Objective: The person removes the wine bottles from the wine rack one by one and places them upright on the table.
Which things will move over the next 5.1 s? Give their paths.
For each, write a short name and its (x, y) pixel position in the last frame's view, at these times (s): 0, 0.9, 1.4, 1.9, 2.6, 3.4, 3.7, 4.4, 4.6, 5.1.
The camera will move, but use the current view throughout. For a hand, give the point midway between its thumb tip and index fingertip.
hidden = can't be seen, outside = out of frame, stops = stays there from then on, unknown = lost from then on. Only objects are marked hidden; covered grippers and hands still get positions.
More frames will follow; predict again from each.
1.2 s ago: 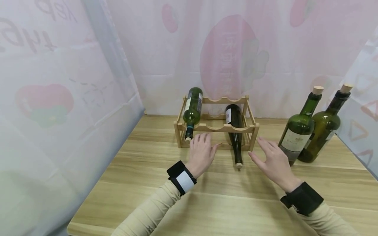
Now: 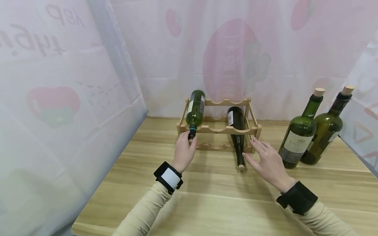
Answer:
right hand: (242, 148) (238, 147) (228, 143) (224, 140) (215, 137) (207, 132) (204, 131) (201, 128) (201, 127) (200, 122)

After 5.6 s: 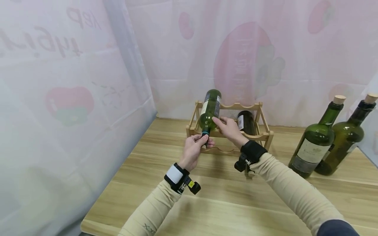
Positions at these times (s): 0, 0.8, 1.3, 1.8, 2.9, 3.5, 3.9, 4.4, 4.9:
green wine bottle with teal neck band: (210, 113) (222, 117) (229, 120) (232, 123) (240, 126) (246, 128) (249, 130) (253, 131) (255, 131)
left hand: (204, 136) (218, 143) (224, 146) (231, 151) (242, 157) (249, 161) (252, 163) (256, 166) (258, 167)
right hand: (211, 118) (219, 116) (225, 118) (228, 121) (237, 125) (243, 128) (248, 129) (252, 130) (254, 130)

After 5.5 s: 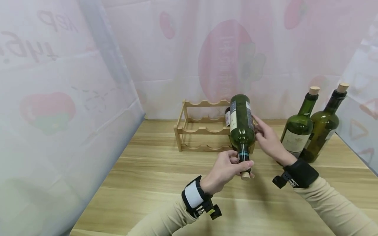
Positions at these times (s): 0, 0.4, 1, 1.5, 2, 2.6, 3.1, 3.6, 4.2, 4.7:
green wine bottle with teal neck band: (242, 126) (246, 129) (249, 130) (249, 130) (251, 130) (253, 130) (256, 132) (261, 136) (263, 139) (265, 141)
left hand: (245, 159) (248, 163) (246, 161) (238, 160) (236, 157) (236, 148) (240, 146) (247, 142) (250, 137) (251, 138)
right hand: (247, 122) (244, 128) (246, 127) (245, 128) (246, 128) (248, 130) (251, 132) (257, 134) (256, 139) (257, 141)

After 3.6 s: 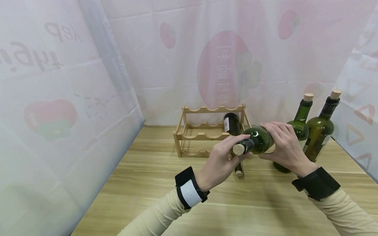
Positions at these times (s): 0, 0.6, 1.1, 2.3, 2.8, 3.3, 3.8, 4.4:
green wine bottle with teal neck band: (258, 140) (260, 143) (262, 145) (268, 148) (271, 150) (273, 152) (277, 154) (280, 155)
left hand: (245, 146) (247, 142) (248, 143) (256, 141) (259, 141) (262, 141) (265, 142) (269, 142)
right hand: (255, 138) (253, 144) (255, 146) (263, 154) (265, 157) (267, 158) (270, 161) (274, 162)

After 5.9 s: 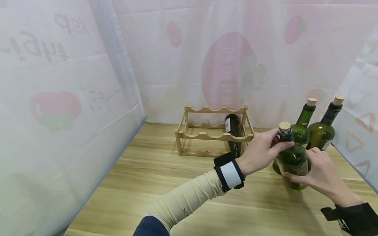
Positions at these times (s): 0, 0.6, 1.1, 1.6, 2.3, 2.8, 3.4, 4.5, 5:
green wine bottle with teal neck band: (292, 160) (296, 160) (298, 160) (301, 159) (306, 159) (308, 158) (311, 157) (314, 156) (318, 157)
left hand: (284, 140) (288, 141) (291, 141) (295, 139) (298, 139) (301, 139) (305, 139) (309, 136) (316, 135)
right hand: (285, 166) (290, 165) (292, 166) (293, 163) (298, 162) (301, 162) (304, 162) (306, 158) (309, 154)

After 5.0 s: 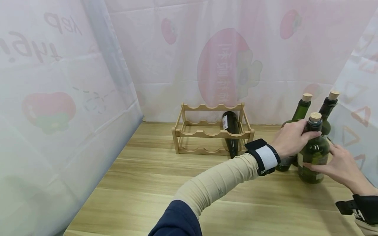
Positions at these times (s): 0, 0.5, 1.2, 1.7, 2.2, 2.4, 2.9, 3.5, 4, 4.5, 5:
green wine bottle with teal neck band: (314, 153) (318, 153) (323, 153) (326, 153) (330, 154) stops
left hand: (311, 131) (318, 130) (330, 125) (335, 118) (344, 122) (345, 124) (345, 124) (339, 127) (307, 137) (273, 142) (253, 145)
right hand: (305, 150) (308, 153) (319, 153) (319, 154) (322, 155) (322, 156) (322, 156) (325, 158) (326, 166) (319, 170) (298, 165)

